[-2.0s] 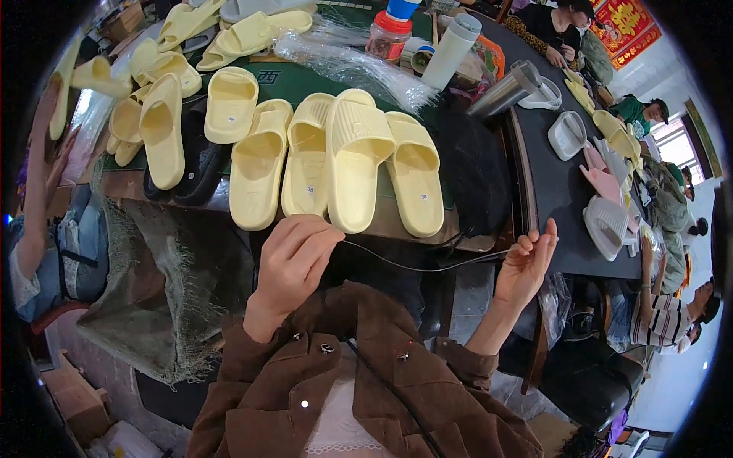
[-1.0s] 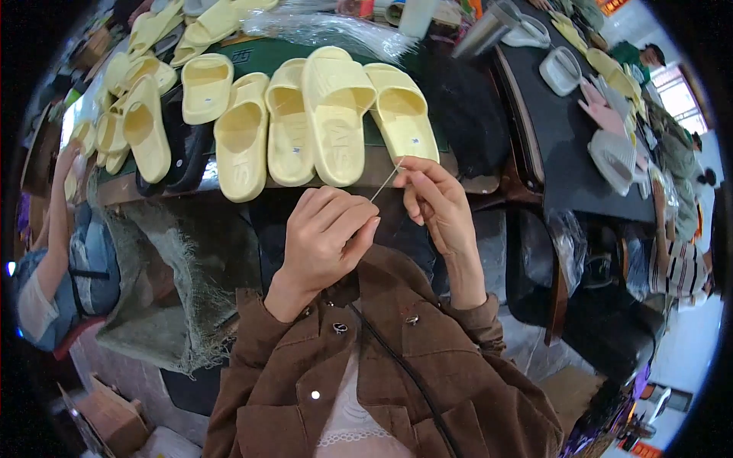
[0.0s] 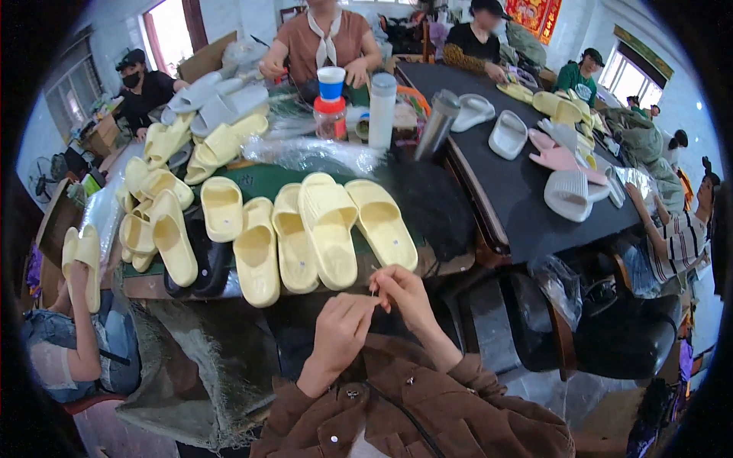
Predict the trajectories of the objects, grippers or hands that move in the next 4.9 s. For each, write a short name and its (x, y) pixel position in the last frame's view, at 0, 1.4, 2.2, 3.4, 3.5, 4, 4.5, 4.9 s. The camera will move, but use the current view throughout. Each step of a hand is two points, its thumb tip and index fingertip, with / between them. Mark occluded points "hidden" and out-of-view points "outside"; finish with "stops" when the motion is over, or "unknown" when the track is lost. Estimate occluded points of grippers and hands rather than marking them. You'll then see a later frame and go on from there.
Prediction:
thin clear plastic tie: (373, 292) (362, 303) (352, 312) (354, 310) (350, 315) (349, 314) (349, 312) (439, 248)
left hand: (370, 309)/(375, 302) outside/(568, 457) outside/(552, 452) (551, 446)/(553, 427) (549, 443)/(550, 423) (546, 432)/(545, 412) (529, 454)/(531, 433) (403, 289)/(413, 278)
right hand: (380, 276)/(373, 280) (383, 278)/(378, 285) (373, 288)/(368, 294) (369, 290)/(365, 295) (365, 297)/(362, 302) (368, 293)/(365, 297) (368, 293)/(364, 297) (465, 221)/(459, 224)

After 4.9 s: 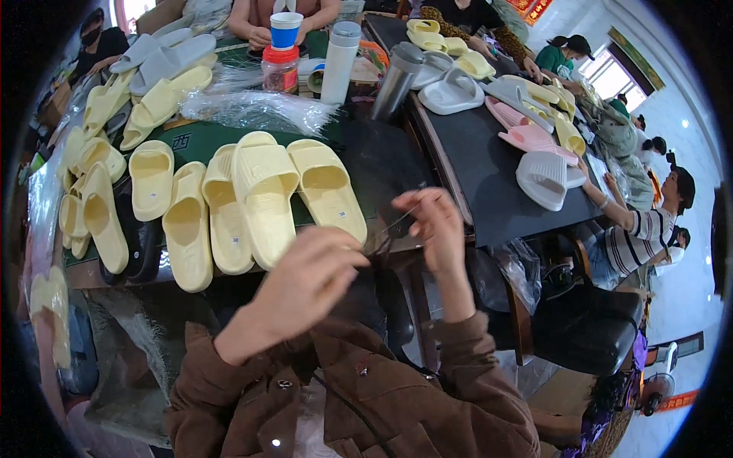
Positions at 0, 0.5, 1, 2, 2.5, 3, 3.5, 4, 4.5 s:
yellow slipper: (266, 197) (266, 197) (266, 197) (266, 197) (266, 197) (271, 182) (270, 190) (266, 192) (243, 199)
yellow slipper: (328, 191) (328, 191) (328, 191) (328, 191) (328, 191) (328, 191) (333, 193) (327, 199) (303, 210)
light gray slipper: (429, 69) (429, 69) (429, 55) (484, 69) (520, 77) (456, 158) stops
light gray slipper: (451, 93) (451, 93) (451, 93) (501, 72) (505, 117) (493, 181) (496, 193) (494, 181) (495, 179)
left hand: (351, 276)/(363, 265) (299, 221)/(303, 182) (317, 229)/(310, 193) (320, 231)/(311, 196) (322, 225)/(313, 193) (324, 215)/(314, 186) (336, 206)/(317, 182) (323, 204)/(305, 186) (294, 213)/(286, 191)
right hand: (428, 195)/(420, 198) (476, 100)/(471, 98) (445, 73)/(462, 84) (510, 79)/(501, 85) (532, 112)/(520, 116) (494, 154)/(500, 168) (489, 146)/(499, 160) (485, 142)/(495, 153) (485, 142)/(495, 155)

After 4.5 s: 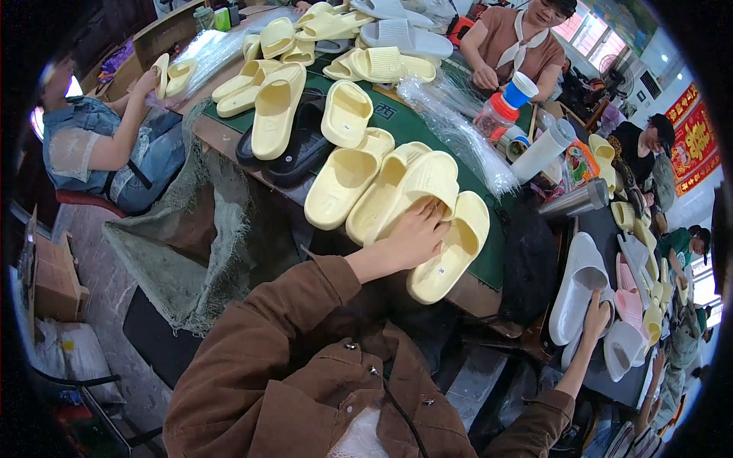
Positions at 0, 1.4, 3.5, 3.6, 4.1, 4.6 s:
thin clear plastic tie: hidden hidden hidden hidden (450, 301) (429, 287)
yellow slipper: (415, 200) (234, 97) (266, 84) stops
yellow slipper: (451, 246) (272, 107) (281, 100) stops
light gray slipper: (578, 286) (576, 289) (449, 212) stops
light gray slipper: (586, 323) (588, 324) (484, 252) stops
left hand: (439, 241)/(446, 220) (274, 62)/(270, 51) (431, 240)/(450, 223) (436, 260)/(454, 245) (440, 312)/(448, 305) (404, 285)/(414, 285)
right hand: (598, 288)/(597, 303) (597, 290)/(596, 305) (503, 265)/(496, 250) (501, 269)/(494, 253) (463, 303)/(466, 286) (450, 301)/(456, 280)

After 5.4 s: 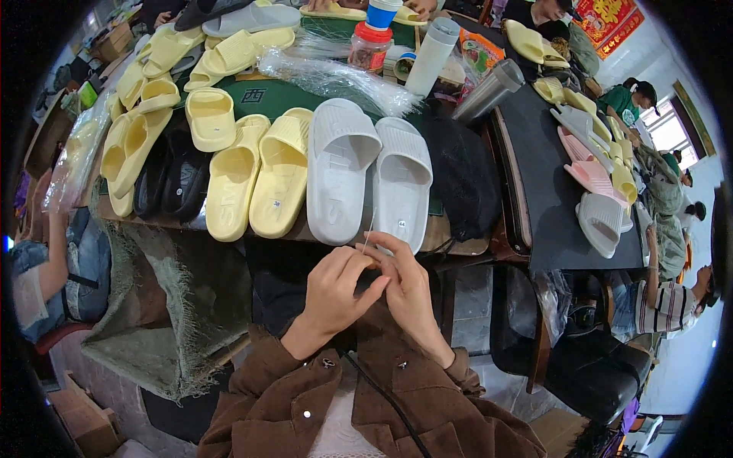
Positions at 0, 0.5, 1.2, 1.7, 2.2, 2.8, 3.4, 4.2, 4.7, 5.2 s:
thin clear plastic tie: (368, 238) (359, 247) (352, 254) (346, 306) (375, 259) (387, 218) hidden hidden hidden hidden
left hand: (387, 277)/(371, 268) (372, 269)/(365, 263) (341, 256)/(338, 250) (304, 238)/(306, 226) (328, 210)/(339, 201) (360, 200)/(353, 200) (378, 179)/(361, 135) (382, 173)/(366, 142) (386, 174)/(371, 145) (385, 174)/(372, 144)
right hand: (386, 260)/(376, 235) (385, 285)/(367, 233) (372, 271)/(367, 235) (385, 274)/(368, 259) (420, 239)/(413, 222) (412, 211)/(411, 186) (390, 175)/(393, 171) (386, 170)/(387, 166) (394, 113)/(399, 95) (355, 104)/(364, 111)

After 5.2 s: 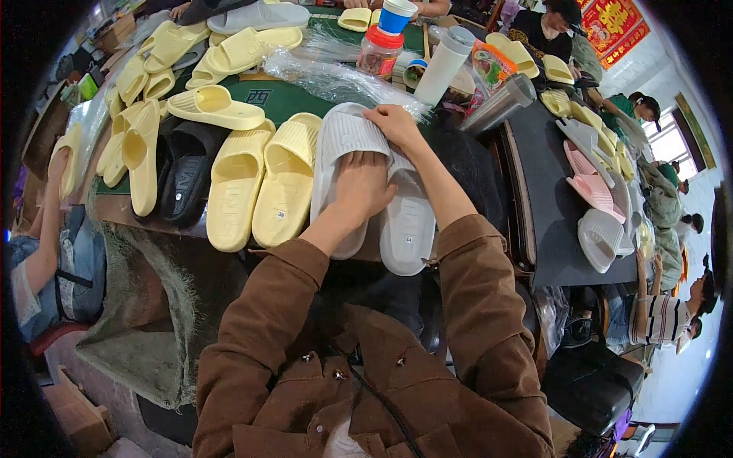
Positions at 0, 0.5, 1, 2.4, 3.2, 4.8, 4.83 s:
light gray slipper: (347, 175) (350, 194) stops
left hand: (391, 185)/(380, 153) (402, 172)/(393, 160) (390, 126)/(388, 128) (387, 129)/(383, 128) (383, 125)/(381, 125) (364, 122)/(365, 95) (364, 122)/(365, 95)
right hand: (363, 110)/(371, 118) (408, 102)/(402, 116) (401, 115)/(394, 123) (394, 122)/(385, 122) (396, 122)/(389, 116) (522, 159)/(506, 153) (534, 169)/(519, 162)

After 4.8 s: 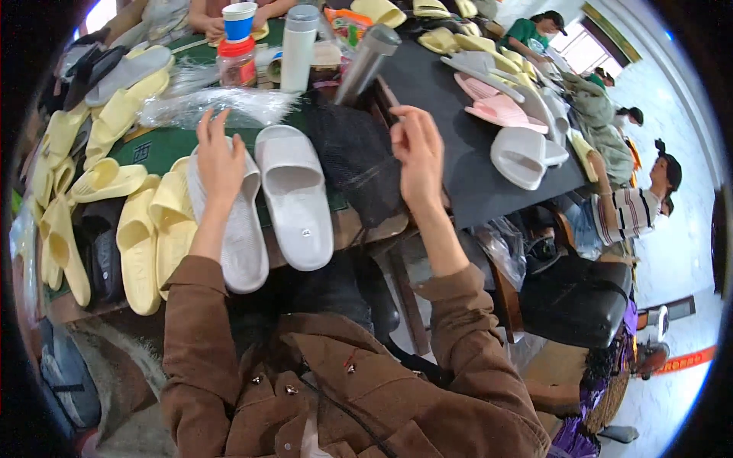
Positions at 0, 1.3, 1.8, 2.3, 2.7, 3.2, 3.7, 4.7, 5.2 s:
light gray slipper: (231, 215) (231, 215) (231, 215) (231, 215) (231, 215) (231, 215) (234, 206) (133, 216) (96, 223)
light gray slipper: (294, 197) (294, 197) (294, 197) (294, 197) (294, 197) (294, 197) (297, 195) (185, 212) (140, 212)
light gray slipper: (553, 109) (513, 113) (526, 123) stops
light gray slipper: (519, 157) (519, 157) (455, 108) (472, 113) (445, 113) stops
light gray slipper: (551, 153) (551, 153) (551, 153) (551, 153) (475, 162) (448, 164) (454, 161) (457, 155) (460, 156)
left hand: (233, 137)/(225, 111) (236, 139)/(235, 120) (240, 139)/(239, 122) (242, 140)/(242, 125) (246, 142)/(247, 129) (255, 152)/(255, 135) (299, 211)/(283, 183) (165, 218)/(158, 197) (118, 224)/(110, 203)
right hand: (409, 112)/(391, 111) (528, 138)/(544, 116) (466, 125)/(494, 102) (492, 130)/(491, 124) (497, 151)/(486, 126) (477, 141)/(474, 127) (487, 140)/(483, 125) stops

